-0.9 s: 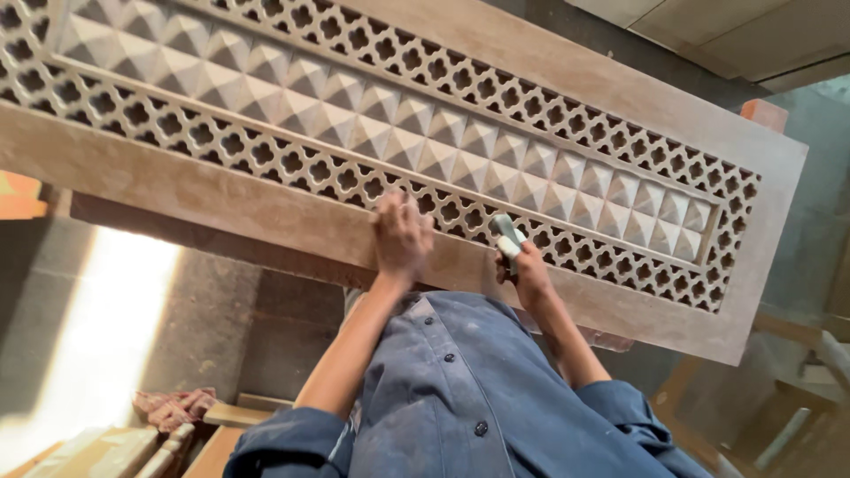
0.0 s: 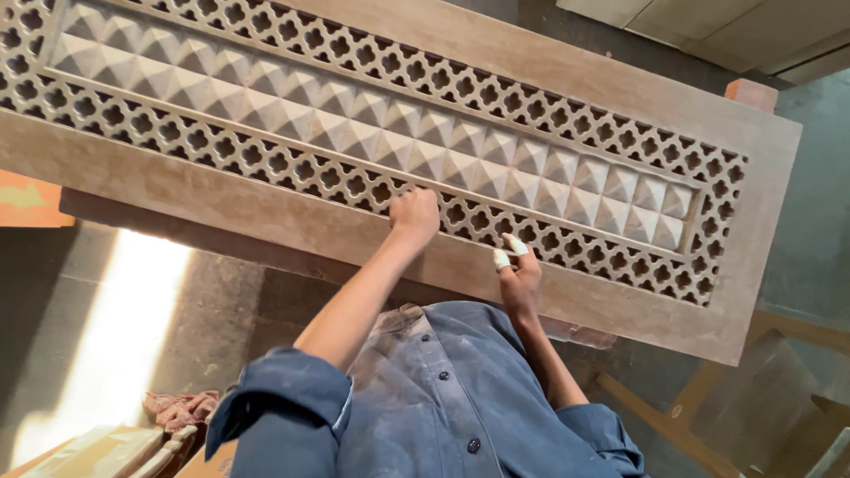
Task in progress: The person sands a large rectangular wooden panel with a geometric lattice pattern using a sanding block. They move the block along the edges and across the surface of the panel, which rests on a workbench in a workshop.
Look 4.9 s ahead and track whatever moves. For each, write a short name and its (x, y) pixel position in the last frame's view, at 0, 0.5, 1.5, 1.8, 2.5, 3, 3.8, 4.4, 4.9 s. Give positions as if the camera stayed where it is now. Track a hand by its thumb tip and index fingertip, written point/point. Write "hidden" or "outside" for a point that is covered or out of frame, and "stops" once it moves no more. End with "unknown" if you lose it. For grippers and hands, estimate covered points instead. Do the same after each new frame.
small gray sanding piece: hidden hidden (423, 204) (437, 216) (464, 242) hidden hidden hidden hidden
left hand: (426, 206)/(426, 208) (439, 213)/(432, 214) (423, 205)/(410, 209) (444, 212)/(441, 212) (453, 234)/(451, 231) (458, 218)/(456, 218) (443, 214)/(443, 212) (424, 198)/(426, 197) (433, 212)/(434, 204)
right hand: (497, 253)/(504, 234) (563, 259)/(574, 241) (565, 263)/(573, 245) (564, 261)/(572, 243) (482, 250)/(485, 211) (482, 227)/(488, 201) (480, 217)/(490, 192) (477, 214)/(486, 187) (478, 213)/(487, 185)

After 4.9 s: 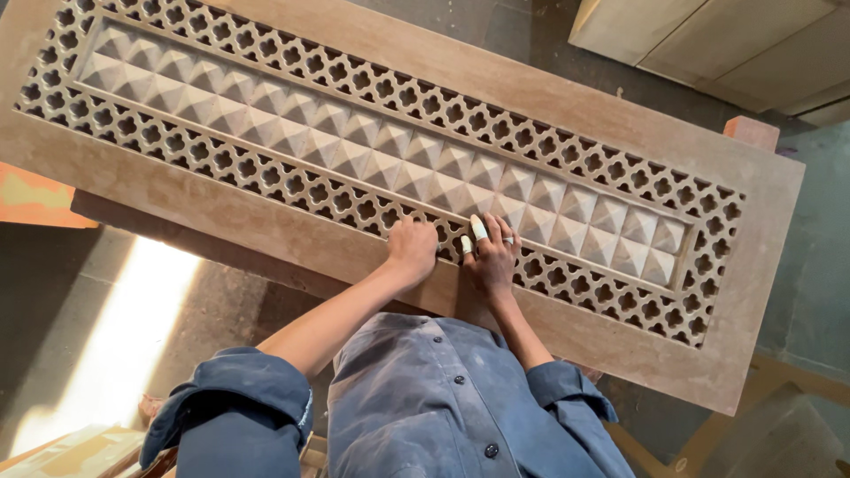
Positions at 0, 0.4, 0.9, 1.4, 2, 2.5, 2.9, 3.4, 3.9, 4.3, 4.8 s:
left hand: (424, 243)/(426, 235) (435, 234)/(435, 230) (433, 239)/(439, 237) (434, 237)/(431, 238) (432, 244)/(427, 246) (437, 245)/(434, 246) (428, 255)/(427, 257) (452, 232)/(450, 246) (423, 248)/(416, 249) (429, 251)/(422, 247) (438, 240)/(432, 240)

